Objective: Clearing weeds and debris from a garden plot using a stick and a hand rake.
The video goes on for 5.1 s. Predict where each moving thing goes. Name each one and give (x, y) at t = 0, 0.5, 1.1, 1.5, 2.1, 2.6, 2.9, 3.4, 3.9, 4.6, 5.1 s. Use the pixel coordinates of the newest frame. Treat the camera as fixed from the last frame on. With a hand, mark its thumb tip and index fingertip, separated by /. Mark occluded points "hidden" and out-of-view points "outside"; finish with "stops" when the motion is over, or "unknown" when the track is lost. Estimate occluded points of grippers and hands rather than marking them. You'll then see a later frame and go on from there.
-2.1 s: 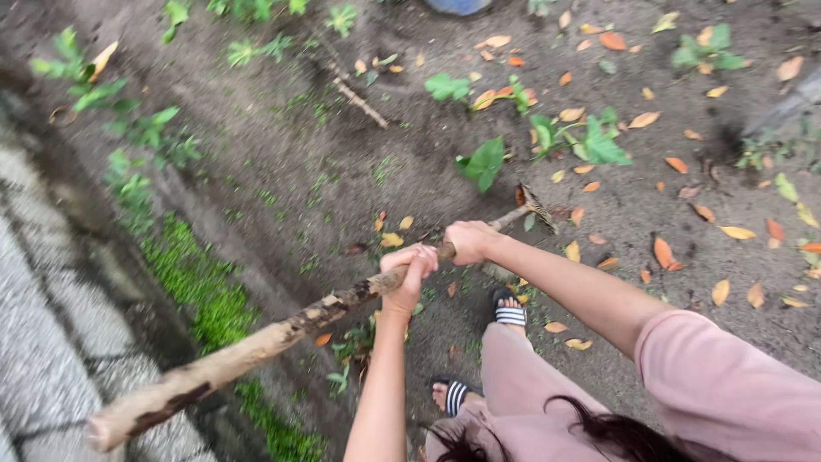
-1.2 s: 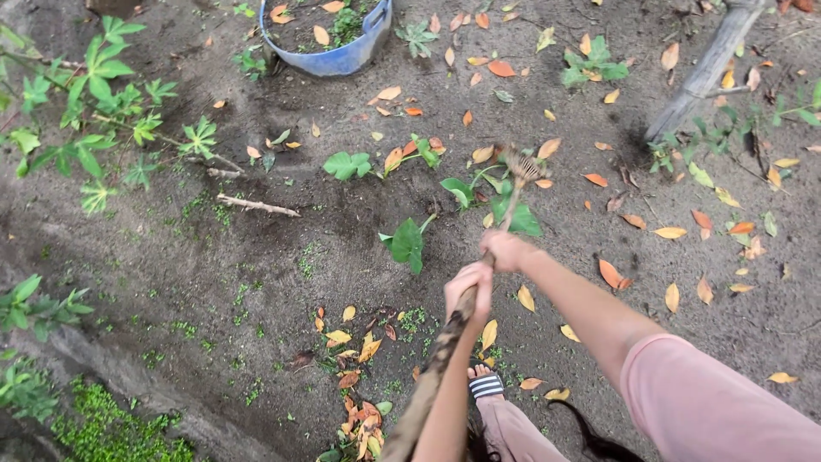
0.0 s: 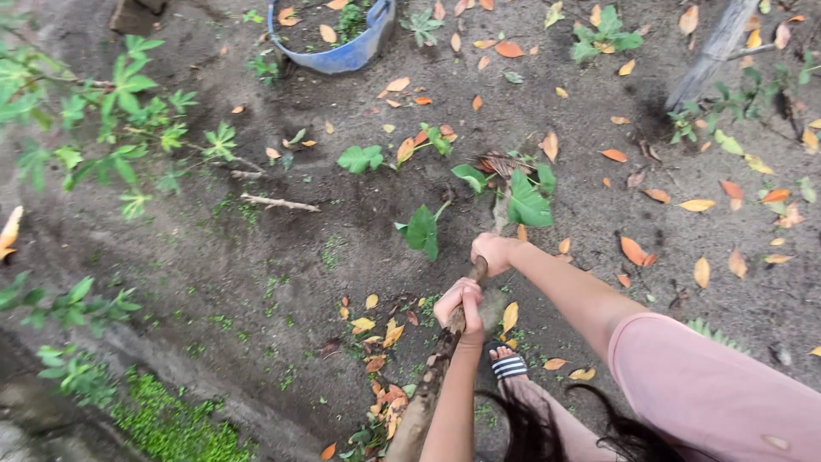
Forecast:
long wooden-handled rake: (455, 323) (376, 425) (470, 307) (520, 262) (475, 356) (386, 443) (404, 426) outside outside outside outside
left hand: (467, 288)/(472, 302) (404, 402)/(406, 428) (525, 281)/(514, 301) (565, 226)/(562, 233) (515, 341)/(509, 350) outside (433, 400)/(434, 412) outside outside outside outside
right hand: (481, 277)/(484, 267) (444, 365)/(452, 360) (520, 262)/(522, 255) (548, 227)/(540, 216) (510, 320)/(509, 312) (419, 409)/(424, 406) (443, 359)/(447, 356) outside (477, 437)/(473, 424) outside outside

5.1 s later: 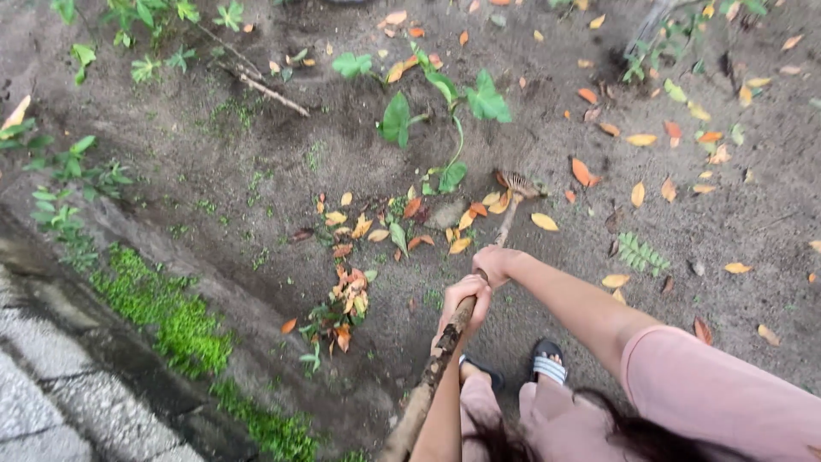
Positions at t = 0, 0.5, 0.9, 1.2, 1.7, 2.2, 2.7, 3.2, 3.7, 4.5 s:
long wooden-handled rake: (462, 314) (421, 382) (476, 351) (426, 362) (276, 395) (375, 316) (317, 411) (386, 317) (428, 420) (359, 338)
pile of fallen leaves and weeds: (341, 308) (341, 308) (341, 308) (341, 308) (341, 308) (341, 308) (348, 296) (315, 316) (343, 365) (296, 353)
left hand: (488, 289)/(483, 296) (462, 343)/(465, 364) (514, 308)/(515, 319) (460, 333)/(458, 345) (277, 362)/(290, 386) (379, 273)/(388, 284) (307, 366)/(326, 380) (357, 291)/(361, 299) (404, 394)/(413, 403) (327, 315)/(334, 327)
right hand: (487, 289)/(485, 279) (453, 336)/(457, 333) (503, 306)/(505, 299) (466, 325)/(464, 320) (331, 349)/(335, 345) (399, 277)/(401, 271) (345, 362)/(347, 357) (375, 286)/(357, 288) (412, 373)/(406, 368) (347, 315)/(338, 316)

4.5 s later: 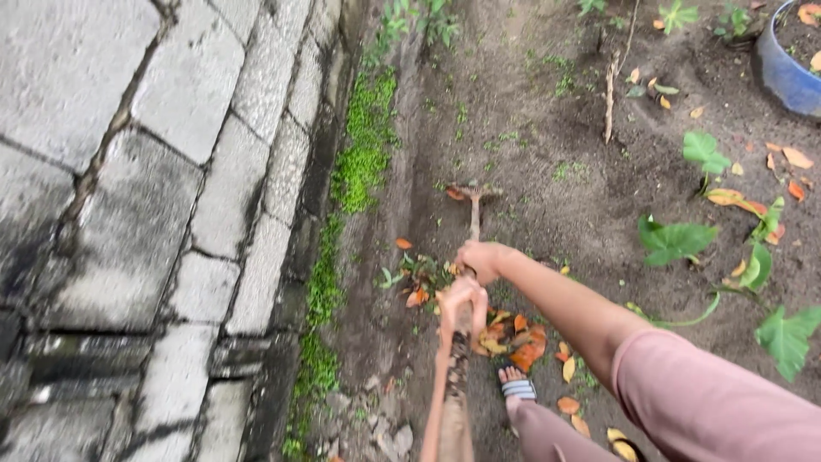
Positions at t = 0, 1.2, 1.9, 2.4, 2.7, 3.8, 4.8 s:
long wooden-handled rake: (463, 318) outside (390, 411) outside outside outside outside
pile of fallen leaves and weeds: (430, 276) (377, 359) (381, 299) (481, 429) outside (456, 433) outside
left hand: (482, 289)/(473, 303) (321, 454)/outside (377, 381)/(382, 398) outside outside outside outside
right hand: (471, 283)/(464, 273) (351, 401)/(355, 394) (394, 356)/(393, 350) outside outside (473, 446)/(465, 439) outside

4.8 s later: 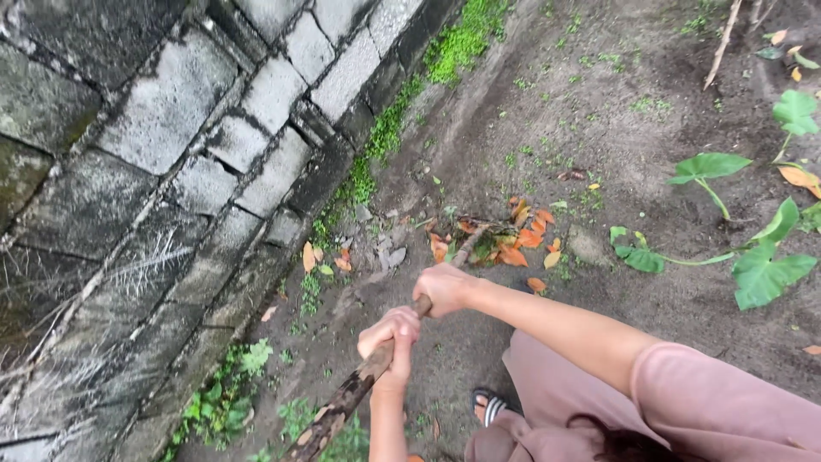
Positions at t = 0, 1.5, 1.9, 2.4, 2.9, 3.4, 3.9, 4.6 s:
long wooden-handled rake: (385, 353) (433, 232) (373, 311) (348, 260) (340, 235) (265, 183) (386, 224) (348, 344)
pile of fallen leaves and weeds: (500, 240) (479, 211) (482, 229) (464, 228) (426, 156) (426, 156) (426, 156) (433, 260)
left hand: (409, 320)/(404, 342) (451, 198)/(444, 210) (397, 288)/(384, 299) (374, 231)/(363, 246) (346, 202)/(334, 211) (271, 140)/(274, 161) (379, 175)/(373, 187) (351, 314)/(351, 328)
right hand: (430, 314)/(434, 308) (468, 213)/(469, 205) (425, 284)/(426, 284) (402, 238)/(405, 232) (366, 216)/(371, 213) (325, 178)/(330, 178) (401, 204)/(403, 200) (370, 314)/(377, 306)

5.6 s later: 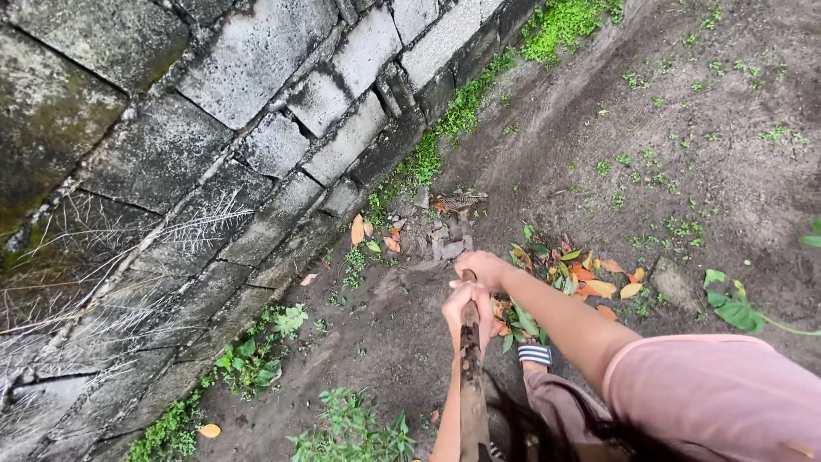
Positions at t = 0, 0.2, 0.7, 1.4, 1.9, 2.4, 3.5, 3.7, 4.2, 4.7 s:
long wooden-handled rake: (470, 318) (485, 355) (378, 440) (525, 373) outside outside outside outside (346, 390) (363, 440)
pile of fallen leaves and weeds: (564, 276) (564, 276) (564, 387) (609, 338) (596, 420) outside (470, 395) stops
left hand: (480, 287)/(475, 302) (494, 330)/(488, 346) (411, 446)/outside (556, 359)/(545, 365) outside outside outside outside (342, 358)/(345, 370) (354, 408)/(356, 431)
right hand: (453, 285)/(470, 278) (465, 320)/(479, 311) (435, 408)/(440, 399) (542, 328)/(540, 318) (464, 427)/(471, 419) (470, 425)/(477, 416) (359, 456)/(373, 444) (333, 458)/(340, 447) (354, 331)/(351, 328) (369, 388)/(376, 376)

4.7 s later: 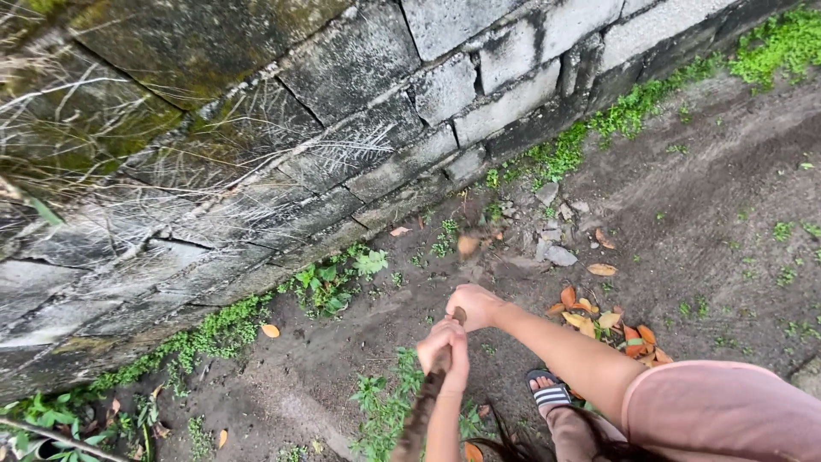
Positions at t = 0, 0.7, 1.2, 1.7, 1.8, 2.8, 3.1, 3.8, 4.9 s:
long wooden-handled rake: (441, 362) (440, 323) (420, 338) (442, 380) (421, 406) (420, 372) (385, 353) (384, 367) (319, 409)
left hand: (458, 326)/(453, 345) (459, 294)/(452, 306) (449, 307)/(440, 324) (459, 368)/(447, 381) (437, 389)/(423, 405) (440, 356)/(427, 366) (412, 327)/(399, 341) (416, 339)/(406, 353) (312, 383)/(316, 399)
right hand: (451, 326)/(462, 319) (451, 293)/(457, 285) (437, 296)/(448, 284) (449, 345)/(455, 333) (432, 365)/(440, 359) (437, 338)/(443, 330) (418, 305)/(431, 304) (430, 317)/(441, 315) (325, 358)/(327, 354)

